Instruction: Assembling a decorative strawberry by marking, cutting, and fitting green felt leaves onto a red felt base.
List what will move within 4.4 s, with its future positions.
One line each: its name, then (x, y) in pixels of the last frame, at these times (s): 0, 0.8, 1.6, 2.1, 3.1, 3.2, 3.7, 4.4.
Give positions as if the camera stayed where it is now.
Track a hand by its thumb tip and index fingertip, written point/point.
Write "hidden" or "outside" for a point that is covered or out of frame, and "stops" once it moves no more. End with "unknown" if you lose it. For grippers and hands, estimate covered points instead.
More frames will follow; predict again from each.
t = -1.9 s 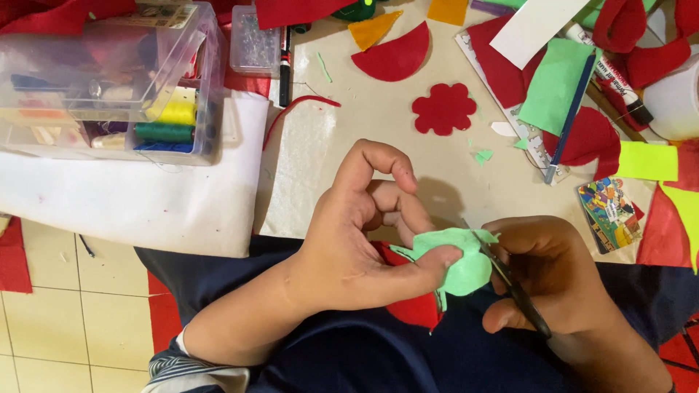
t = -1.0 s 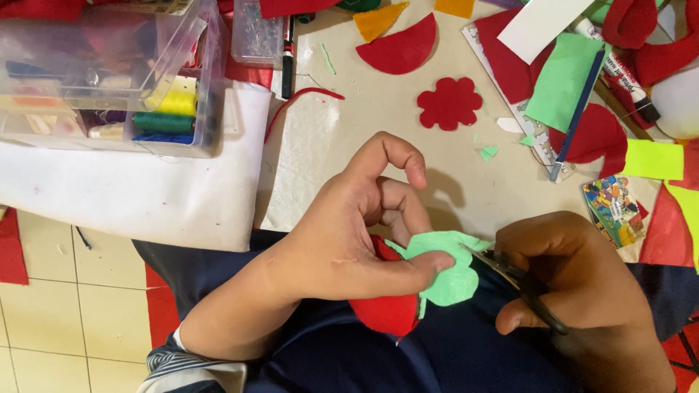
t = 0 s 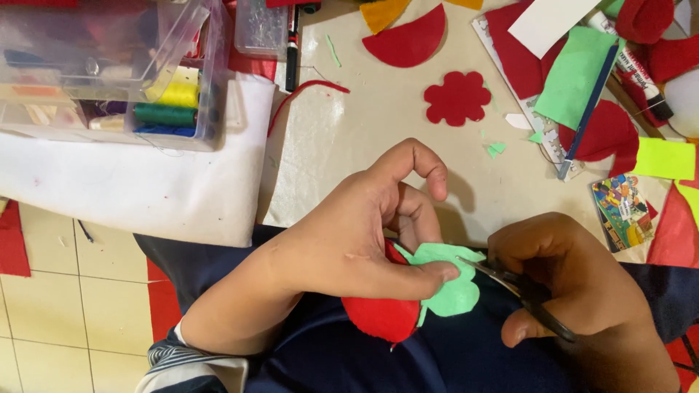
black-handled scissors: (518, 287) (513, 300) (509, 301) (522, 268) (514, 278) (510, 278) (493, 273) (497, 274)
red felt strawberry with green leaf: (411, 288) (400, 305) (399, 307) (469, 248) (462, 259) stops
left hand: (451, 280)/(438, 206) (441, 306)/(442, 229) (444, 310)/(448, 236) (471, 236)/(419, 194) (473, 240)/(411, 198) (472, 239)/(411, 198) (472, 233)/(408, 202) (471, 233)/(403, 200)
right hand: (512, 337)/(545, 278) (523, 350)/(549, 287) (519, 354)/(534, 291) (518, 312)/(500, 274) (496, 309)/(468, 262) (491, 306)/(467, 243) (469, 300)/(485, 240) (471, 300)/(474, 270)

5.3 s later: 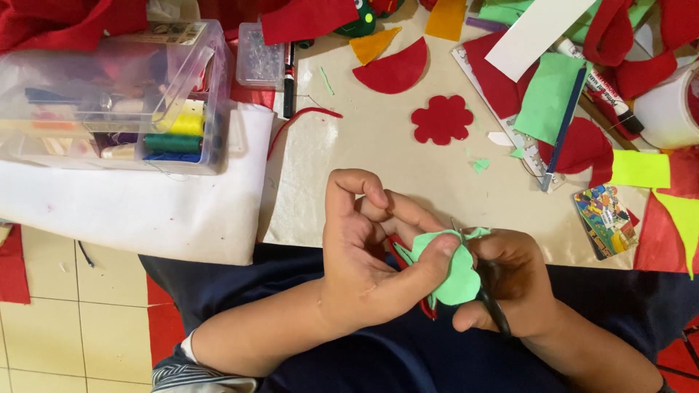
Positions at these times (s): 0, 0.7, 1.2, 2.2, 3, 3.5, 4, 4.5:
black-handled scissors: (483, 284) (491, 278) (496, 281) (542, 201) (564, 211) (582, 294) (564, 255) (539, 203)
red felt strawberry with green leaf: (437, 271) (432, 271) (424, 273) (440, 223) (465, 223) (468, 256) (475, 233) (450, 213)
small green felt offcut: hidden (473, 230) (470, 232) (499, 158) (430, 115) stops
left hand: (451, 244)/(381, 213) (452, 247)/(387, 195) (451, 248)/(392, 195) (434, 207)/(378, 176) (465, 238)/(435, 155) (451, 233)/(467, 235) (459, 239)/(446, 195) (452, 207)/(430, 170)
right hand: (464, 323)/(479, 252) (475, 320)/(498, 286) (477, 318)/(506, 288) (518, 180)/(492, 194) (480, 220)/(540, 190) (522, 251)/(563, 251) (482, 247)/(561, 226) (467, 226)/(528, 181)

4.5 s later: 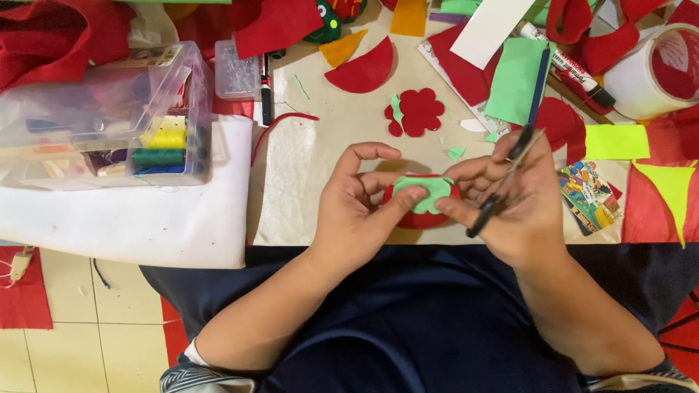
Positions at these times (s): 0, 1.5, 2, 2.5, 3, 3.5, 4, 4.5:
black-handled scissors: (505, 182) (495, 144) (485, 147) (455, 190) (486, 183) (469, 177) (481, 183) (497, 184)
red felt strawberry with green leaf: (422, 201) (406, 186) (400, 185) (402, 195) (402, 197) (405, 212) (409, 213) (415, 195)
left hand: (421, 194)/(398, 161) (438, 243)/(416, 148) (387, 188)/(389, 155) (391, 186)/(390, 148) (410, 205)/(399, 157) (400, 180)/(394, 145) (394, 177)/(402, 174) (409, 200)/(402, 154)
right hand: (440, 212)/(491, 162) (473, 185)/(522, 132) (482, 171)/(509, 147) (422, 215)/(466, 164) (449, 204)/(472, 163) (418, 202)/(473, 167) (426, 197)/(484, 163) (438, 195)/(492, 169)

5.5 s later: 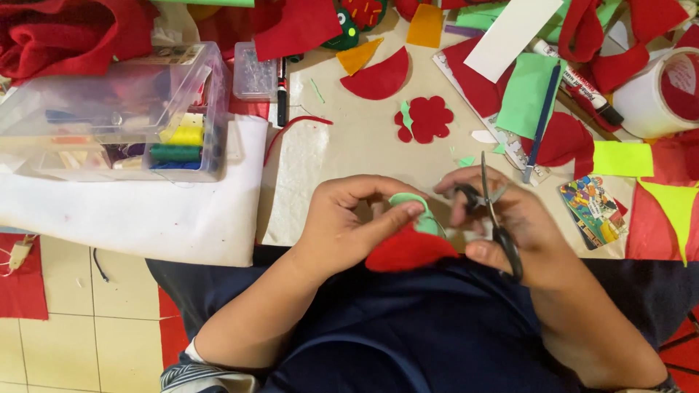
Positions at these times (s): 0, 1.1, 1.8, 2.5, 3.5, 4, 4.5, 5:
black-handled scissors: (491, 215) (502, 198) (554, 168) (546, 161) (545, 208) (495, 210) (521, 208) (488, 253)
red felt strawberry with green leaf: (412, 237) (441, 206) (410, 200) (413, 201) (446, 198) (415, 218) (415, 231) (414, 253)
left hand: (418, 209)/(420, 207) (431, 232)/(393, 152) (410, 204)/(416, 151) (447, 257)/(412, 164) (421, 237)/(411, 174) (416, 204)/(420, 193) (425, 213)/(427, 205) (438, 233)/(439, 226)
right hand: (467, 247)/(448, 192) (444, 215)/(492, 184) (492, 194)/(589, 91) (523, 197)/(569, 116) (463, 225)/(524, 183) (430, 240)/(470, 196) (450, 228)/(500, 187) (464, 283)/(489, 267)

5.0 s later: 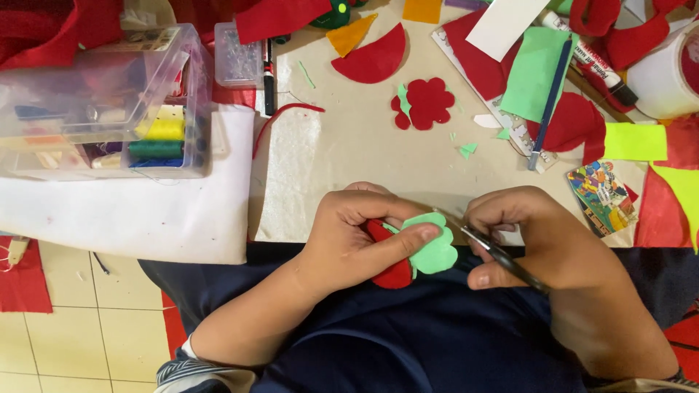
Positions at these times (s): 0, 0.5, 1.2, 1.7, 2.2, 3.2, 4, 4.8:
black-handled scissors: (491, 249) (488, 250) (477, 239) (472, 238) (481, 242) (533, 202) (543, 193) (494, 261)
red felt strawberry with green leaf: (413, 251) (413, 253) (410, 250) (410, 251) (408, 255) (426, 215) (427, 215) (432, 218)
left hand: (438, 233)/(440, 224) (436, 231)/(438, 227) (434, 226)/(431, 222) (434, 229)/(426, 228) (435, 238)/(424, 234) (422, 203)/(420, 192) (432, 219)/(425, 180) (409, 209)/(433, 173)
right hand: (466, 282)/(492, 262) (466, 284)/(490, 260) (446, 279)/(503, 246) (441, 280)/(497, 251) (461, 285)/(522, 249) (452, 246)/(505, 182) (459, 207)/(471, 198) (466, 220)/(478, 239)

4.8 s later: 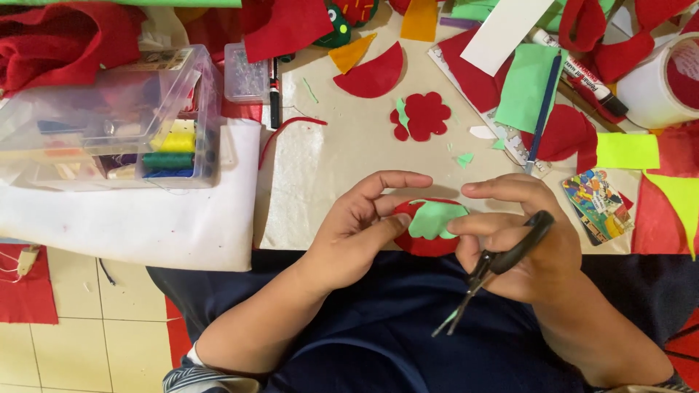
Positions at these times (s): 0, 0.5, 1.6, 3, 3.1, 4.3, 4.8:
black-handled scissors: (489, 267) (577, 226) (508, 203) (543, 159) (524, 159) (497, 129) (497, 129)
red felt strawberry with green leaf: (429, 226) (442, 219) (424, 225) (416, 192) (416, 192) (404, 183) (402, 180)
left hand: (406, 217)/(429, 183) (415, 215)/(424, 185) (422, 216)/(412, 173) (455, 252)/(410, 140) (438, 221)/(414, 140) (387, 184)/(385, 173) (387, 188)/(401, 155)
right hand: (462, 228)/(474, 246) (490, 213)/(548, 190) (440, 230)/(495, 184) (494, 192)/(552, 108) (488, 200)/(540, 147) (424, 192)/(411, 183) (423, 186)/(408, 181)

